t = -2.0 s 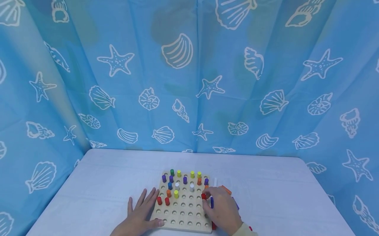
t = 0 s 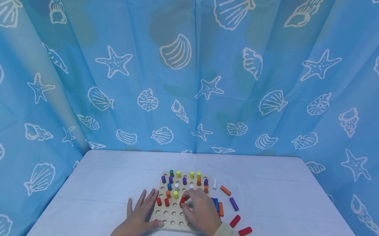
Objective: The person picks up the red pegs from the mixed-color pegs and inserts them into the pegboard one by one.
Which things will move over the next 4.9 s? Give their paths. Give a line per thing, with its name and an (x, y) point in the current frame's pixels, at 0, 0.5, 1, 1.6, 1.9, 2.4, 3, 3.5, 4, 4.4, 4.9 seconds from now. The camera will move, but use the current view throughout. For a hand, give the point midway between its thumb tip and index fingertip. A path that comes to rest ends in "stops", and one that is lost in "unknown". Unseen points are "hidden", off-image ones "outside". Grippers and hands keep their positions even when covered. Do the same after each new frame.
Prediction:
red wooden peg: (183, 200) (179, 201) (177, 202) stops
right hand: (184, 197) (181, 198) (180, 198) (179, 199) (178, 199) (176, 199) (176, 199) (179, 198) (185, 197) (192, 195) (200, 195)

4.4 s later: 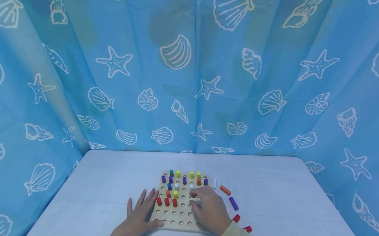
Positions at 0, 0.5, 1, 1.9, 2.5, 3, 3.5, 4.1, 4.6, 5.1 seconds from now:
red wooden peg: (236, 219) (236, 219) (236, 219) (236, 219) (236, 219) (236, 219) (235, 219) (231, 216) (230, 214) (227, 210)
right hand: (192, 194) (200, 194) (210, 196) (225, 203) (231, 209) (234, 214) (233, 215) (230, 215) (228, 212) (226, 208)

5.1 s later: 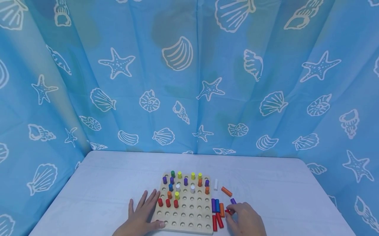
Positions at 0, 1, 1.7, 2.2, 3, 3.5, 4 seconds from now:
red wooden peg: (229, 212) (222, 207) (215, 205) (208, 204) (199, 203) (194, 203) (190, 203)
right hand: (227, 210) (221, 205) (214, 202) (207, 201) (199, 199) (195, 199) (191, 199)

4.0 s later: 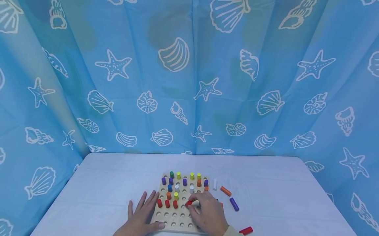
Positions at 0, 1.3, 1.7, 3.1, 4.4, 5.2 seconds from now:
right hand: (190, 200) (186, 202) (185, 201) (186, 200) (206, 203) (219, 206)

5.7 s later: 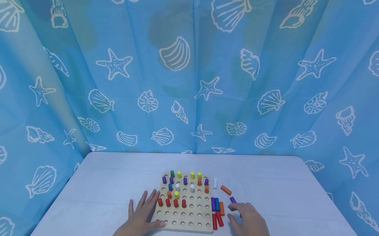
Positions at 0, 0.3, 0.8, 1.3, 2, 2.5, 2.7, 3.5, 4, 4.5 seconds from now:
red wooden peg: (246, 230) (246, 230) (246, 230) (246, 230) (246, 230) (243, 232) (244, 232) (246, 223) (246, 219) (244, 217)
right hand: (228, 208) (233, 210) (239, 214) (246, 218) (247, 223) (245, 225) (245, 223) (246, 221) (244, 217) (242, 215)

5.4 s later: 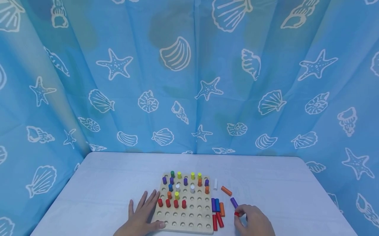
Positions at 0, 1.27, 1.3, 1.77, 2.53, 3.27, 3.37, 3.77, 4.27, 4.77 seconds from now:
red wooden peg: (237, 214) (224, 209) (224, 209) (220, 207) (211, 205) (202, 205) (201, 205) (198, 205) (194, 206) (193, 206)
right hand: (235, 212) (224, 206) (224, 206) (219, 204) (210, 203) (203, 201) (202, 201) (198, 202) (196, 203) (194, 202)

